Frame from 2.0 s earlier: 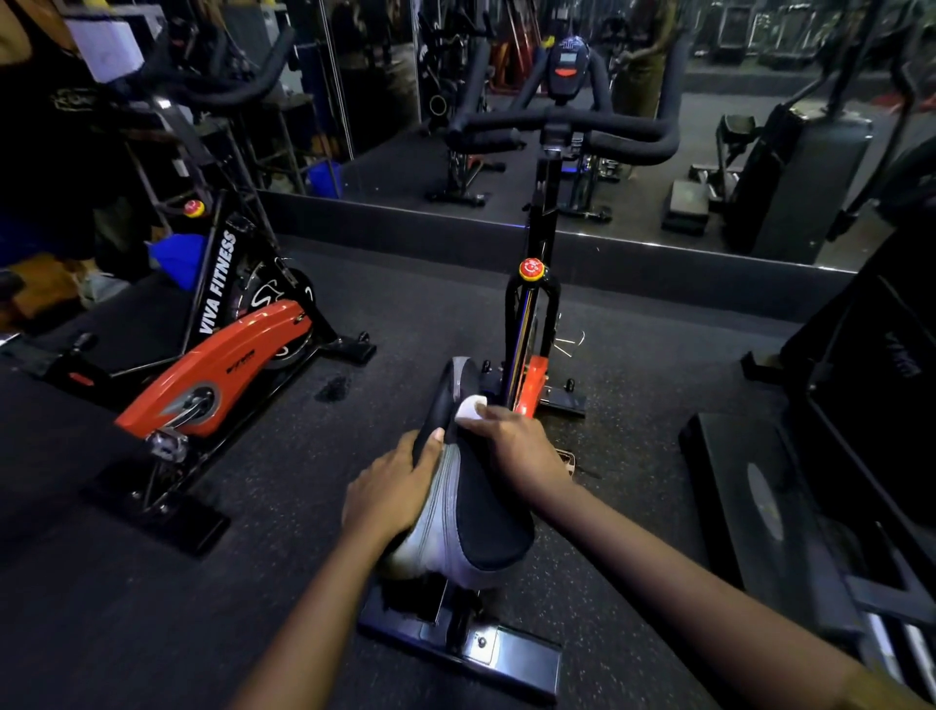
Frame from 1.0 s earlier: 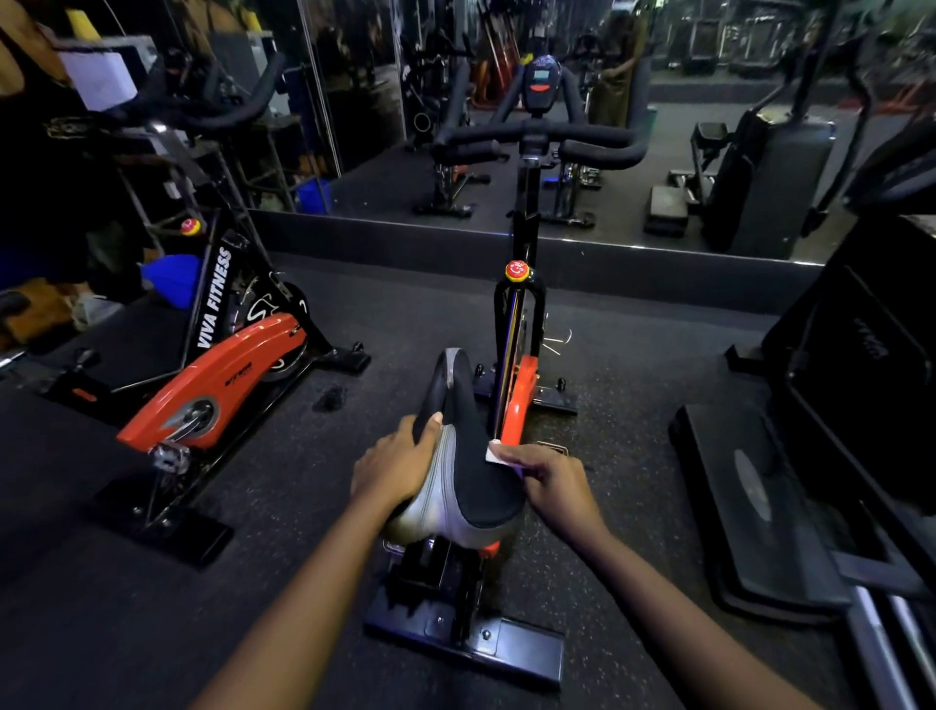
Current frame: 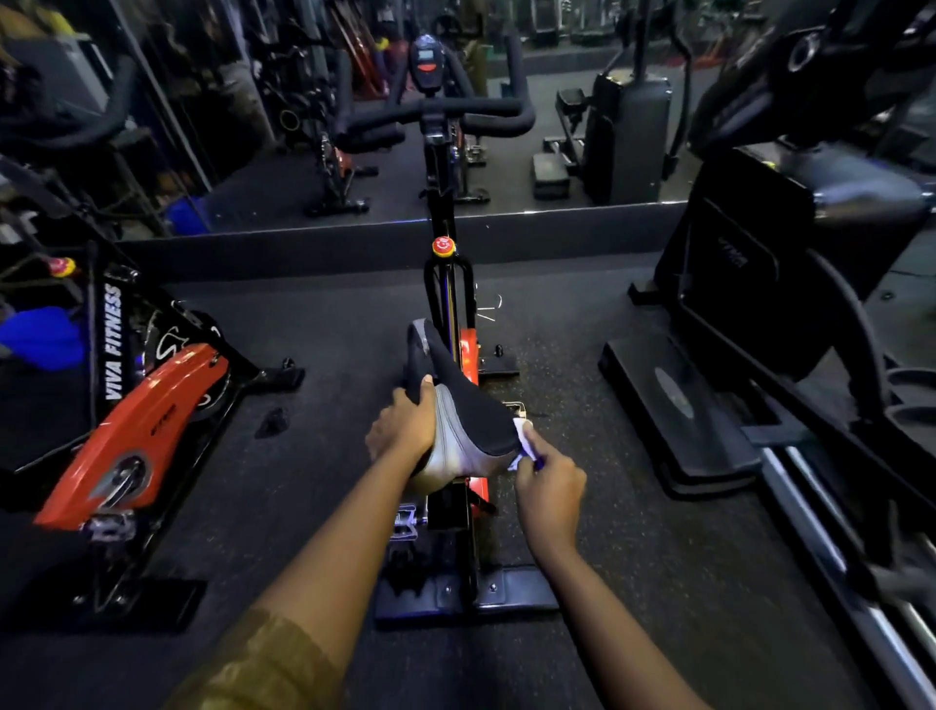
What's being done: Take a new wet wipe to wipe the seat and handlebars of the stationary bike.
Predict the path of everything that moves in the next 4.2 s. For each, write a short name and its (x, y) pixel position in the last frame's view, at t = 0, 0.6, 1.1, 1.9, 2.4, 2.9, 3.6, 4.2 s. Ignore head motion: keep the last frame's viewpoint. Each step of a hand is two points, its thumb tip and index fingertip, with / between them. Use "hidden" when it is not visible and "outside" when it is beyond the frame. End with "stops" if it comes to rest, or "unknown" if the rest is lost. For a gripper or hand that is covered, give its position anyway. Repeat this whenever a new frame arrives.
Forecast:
white wet wipe: (524, 439) (452, 383) (473, 414) (465, 366) (451, 371) (405, 366) (442, 344) (516, 388)
left hand: (424, 377)/(402, 394) (433, 382)/(403, 371) (435, 380)/(403, 367) (431, 377)/(402, 365) (437, 383)/(404, 368) (472, 387)/(415, 366) (472, 389)/(416, 364) (462, 393)/(417, 370)
right hand: (533, 463)/(526, 426) (453, 401)/(448, 401) (482, 418)/(470, 403) (483, 374)/(457, 362) (477, 385)/(449, 370) (429, 361)/(405, 368) (464, 363)/(438, 338) (534, 392)/(502, 380)

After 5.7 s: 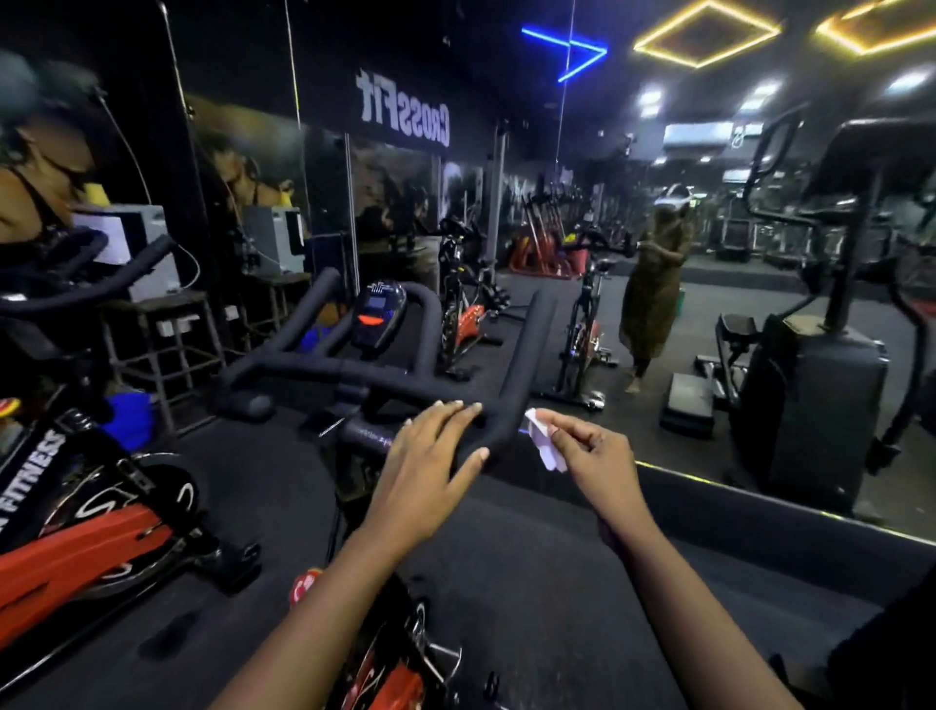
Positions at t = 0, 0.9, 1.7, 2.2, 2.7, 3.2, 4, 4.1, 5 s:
white wet wipe: (544, 439) (374, 421) (389, 454) (382, 417) (443, 444) (404, 437) (498, 410) (491, 422) (520, 423)
left hand: (482, 446)/(475, 402) (427, 476)/(340, 424) (426, 487)/(340, 426) (413, 469)/(343, 420) (442, 484)/(399, 424) (428, 497)/(387, 429) (471, 462)/(453, 419) (472, 462)/(454, 416) (517, 421)/(502, 367)
right hand: (548, 421)/(535, 404) (390, 418)/(364, 424) (415, 475)/(412, 480) (390, 408)/(359, 407) (471, 437)/(431, 444) (436, 446)/(406, 445) (505, 477)/(487, 427) (495, 491)/(480, 438) (539, 425)/(523, 395)

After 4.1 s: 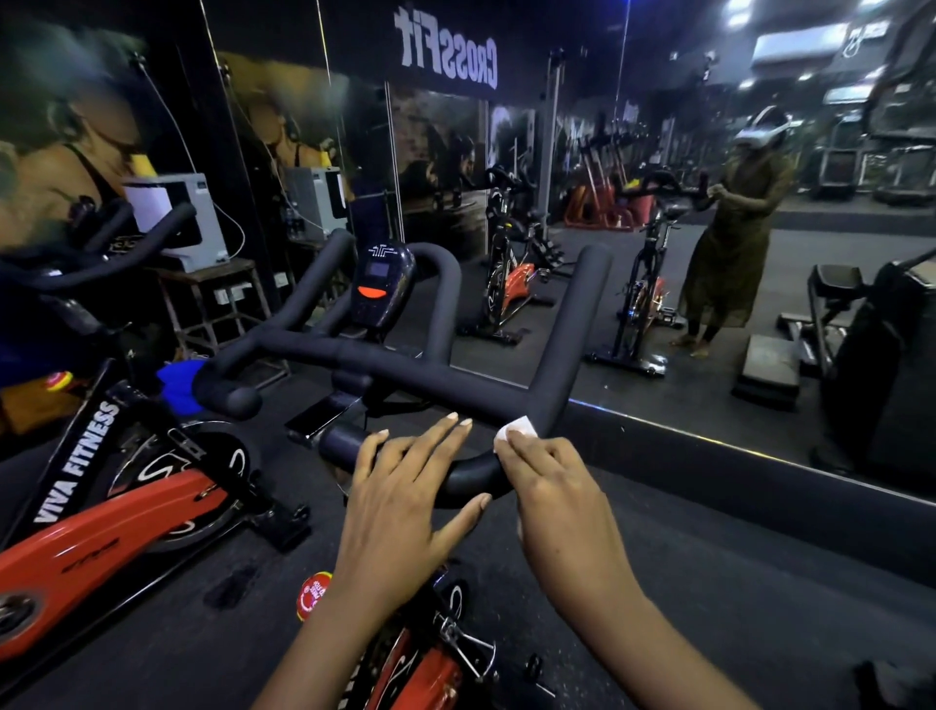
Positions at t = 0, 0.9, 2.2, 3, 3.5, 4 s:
white wet wipe: (516, 430) (555, 433) (571, 262) (582, 247) (592, 294) (554, 289)
left hand: (485, 490)/(465, 424) (547, 439)/(532, 357) (553, 432)/(546, 365) (554, 429)/(547, 364) (561, 438)/(544, 366) (510, 420)/(498, 370)
right hand: (520, 521)/(499, 452) (581, 436)/(559, 397) (573, 286)/(564, 279) (618, 261)/(581, 245) (595, 331)/(581, 298) (573, 317)/(551, 299)

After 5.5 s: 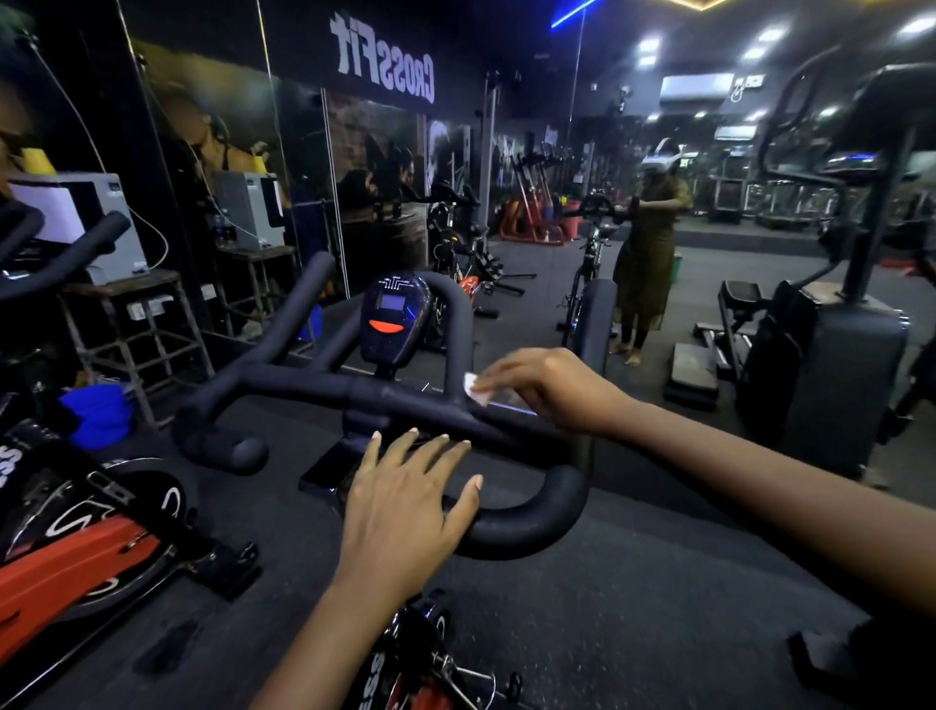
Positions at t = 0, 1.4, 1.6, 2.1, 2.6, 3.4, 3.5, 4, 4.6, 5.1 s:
white wet wipe: (477, 388) (499, 377) (476, 274) (459, 347) (432, 280) (398, 274) (404, 275) (396, 276) (401, 359) (388, 339)
left hand: (471, 480)/(456, 459) (485, 410)/(437, 363) (520, 422)/(454, 359) (531, 429)/(471, 364) (536, 429)/(488, 367) (533, 429)/(476, 366) (531, 429)/(475, 365) (529, 428)/(471, 365) stops
right hand: (501, 386)/(471, 389) (526, 354)/(497, 361) (478, 270)/(462, 262) (479, 365)/(453, 357) (453, 280)/(434, 280) (421, 279)/(392, 275) (426, 294)/(401, 285) (417, 291)/(398, 293) (419, 357)/(400, 358) (408, 371)/(393, 372)

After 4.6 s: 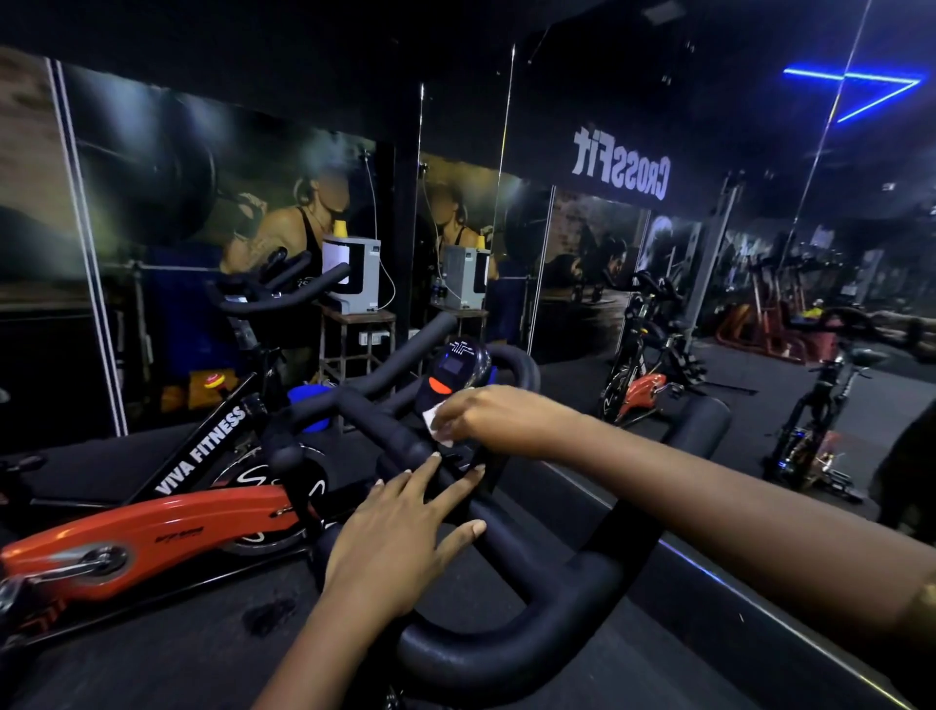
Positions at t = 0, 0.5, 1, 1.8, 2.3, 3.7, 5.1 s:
white wet wipe: (436, 422) (437, 400) (456, 350) (470, 353) (524, 363) outside hidden
right hand: (450, 425)/(439, 421) (443, 436)/(435, 434) (475, 355)/(454, 343) (479, 397)/(464, 382) (541, 387)/(509, 365) outside unknown

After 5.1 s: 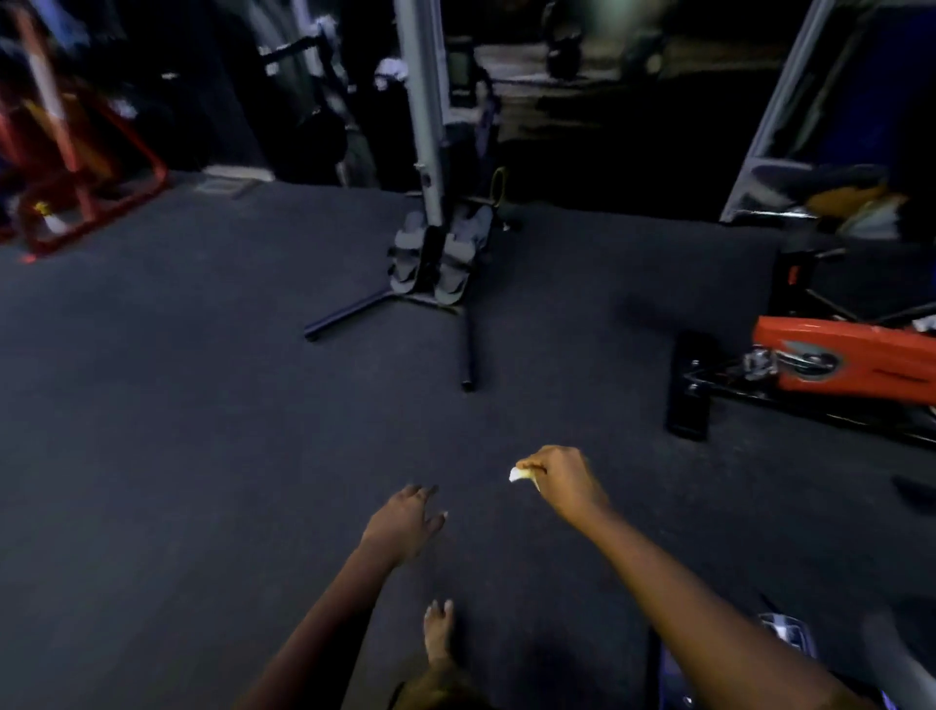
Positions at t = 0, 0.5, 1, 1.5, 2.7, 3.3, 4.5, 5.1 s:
white wet wipe: (522, 474) (703, 391) outside outside hidden hidden hidden hidden
left hand: (446, 507)/(433, 477) (615, 361)/(626, 350) (877, 374)/(902, 375) outside unknown
right hand: (524, 473)/(515, 468) (714, 394)/(709, 394) outside outside unknown

